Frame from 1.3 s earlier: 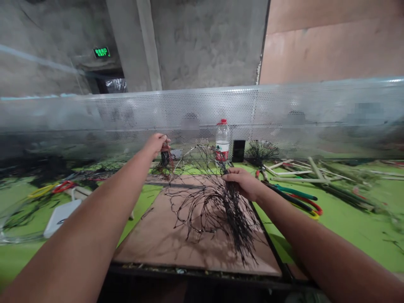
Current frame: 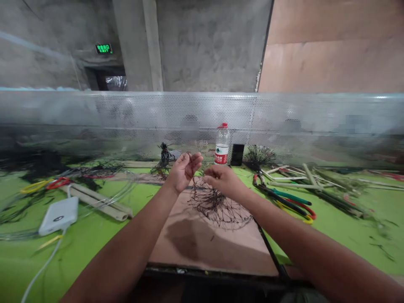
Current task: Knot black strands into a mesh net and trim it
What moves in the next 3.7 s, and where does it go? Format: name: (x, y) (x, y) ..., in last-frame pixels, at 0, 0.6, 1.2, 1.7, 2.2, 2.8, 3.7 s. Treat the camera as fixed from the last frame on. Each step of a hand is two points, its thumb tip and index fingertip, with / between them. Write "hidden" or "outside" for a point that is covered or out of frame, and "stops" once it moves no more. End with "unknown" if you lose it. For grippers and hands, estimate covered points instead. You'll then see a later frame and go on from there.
bunch of brown strands: (193, 178) (192, 168) (213, 150) (211, 151) (197, 146) (206, 148) (222, 158)
left hand: (188, 155)/(191, 156) (175, 152)/(181, 153) (189, 166)/(190, 165) (185, 173)/(184, 166) (142, 125)/(144, 125) (208, 148)/(209, 138) (226, 157)/(224, 156)
right hand: (205, 177)/(207, 177) (196, 170)/(200, 174) (239, 133)/(240, 142) (241, 130)/(241, 141) (249, 126)/(247, 137) (217, 150)/(225, 157) (225, 139)/(227, 150)

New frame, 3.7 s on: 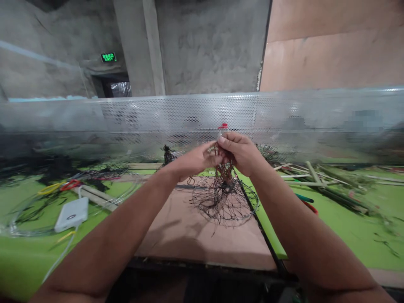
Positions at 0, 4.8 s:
scissors with red and yellow handles: (310, 206) (302, 215)
bunch of brown strands: (218, 157) (184, 197)
left hand: (222, 156)/(221, 155) (191, 195)/(186, 202)
right hand: (219, 138)/(223, 149) (314, 221)/(295, 205)

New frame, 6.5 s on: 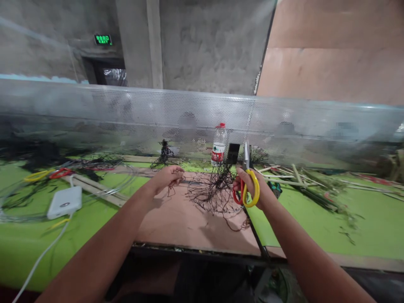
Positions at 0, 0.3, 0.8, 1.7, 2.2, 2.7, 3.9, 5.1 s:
scissors with red and yellow handles: (246, 180) (260, 180) (224, 223) (203, 211) (255, 220) (268, 228) (252, 226) (273, 186)
bunch of brown strands: (174, 183) (171, 182) (179, 181) (183, 180) (177, 181) (175, 178) (143, 157) (137, 140)
left hand: (185, 175)/(185, 174) (179, 171)/(177, 171) (183, 167)/(183, 164) (189, 174)/(190, 163) (171, 190)/(175, 180) (171, 173)/(170, 173) (143, 148)/(142, 144) (123, 127)/(127, 125)
right hand: (237, 171)/(236, 172) (251, 176)/(246, 172) (219, 223)/(207, 212) (193, 194)/(187, 206) (240, 207)/(230, 212) (245, 221)/(236, 214) (244, 245)/(234, 233) (276, 198)/(282, 211)

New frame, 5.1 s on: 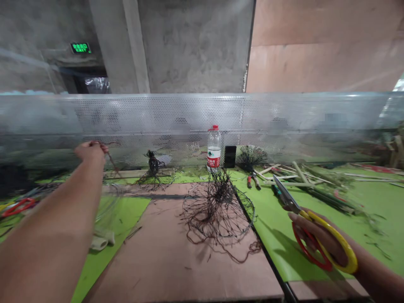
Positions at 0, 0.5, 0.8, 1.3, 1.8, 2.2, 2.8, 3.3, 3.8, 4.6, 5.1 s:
black mesh net: (217, 206) (217, 206) (217, 206) (217, 206) (217, 218) (215, 215) (215, 220) (214, 217) (215, 208) (210, 198) (207, 196)
scissors with red and yellow handles: (311, 229) (283, 214) (292, 242) stops
bunch of brown strands: (109, 158) (119, 178) (126, 191) stops
right hand: (292, 214)/(301, 229) (283, 213)/(279, 204) (279, 207)/(276, 204) (221, 248)/(232, 249) (202, 201)/(203, 206) (211, 198)/(215, 205) (208, 205)/(206, 191) (217, 204)/(214, 204) (264, 241)/(256, 249) (231, 262)/(225, 265) (256, 231)/(251, 232)

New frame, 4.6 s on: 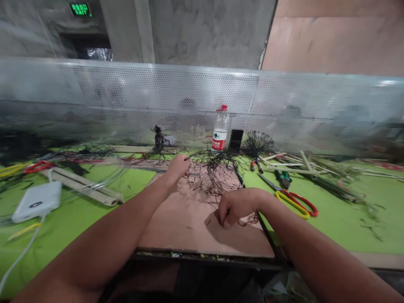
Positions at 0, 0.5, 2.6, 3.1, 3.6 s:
black mesh net: (213, 173) (211, 172) (219, 162) (219, 170) (227, 170)
left hand: (193, 164)/(190, 168) (204, 174)/(200, 169) (195, 155)/(194, 157) unknown
right hand: (228, 226)/(223, 229) (259, 196)/(252, 200) (234, 171)/(237, 169) (235, 177)/(235, 175) (231, 173)/(236, 169)

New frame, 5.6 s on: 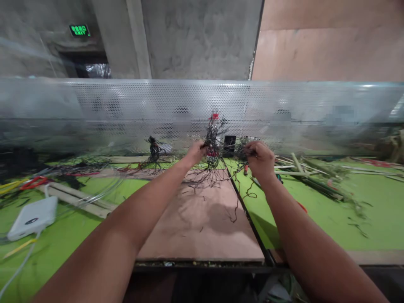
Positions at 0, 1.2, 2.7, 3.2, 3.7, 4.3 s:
black mesh net: hidden (192, 178) hidden (197, 154) (190, 171) (188, 172)
right hand: (249, 154)/(249, 156) (219, 191)/(225, 193) (215, 246)/(214, 248) unknown

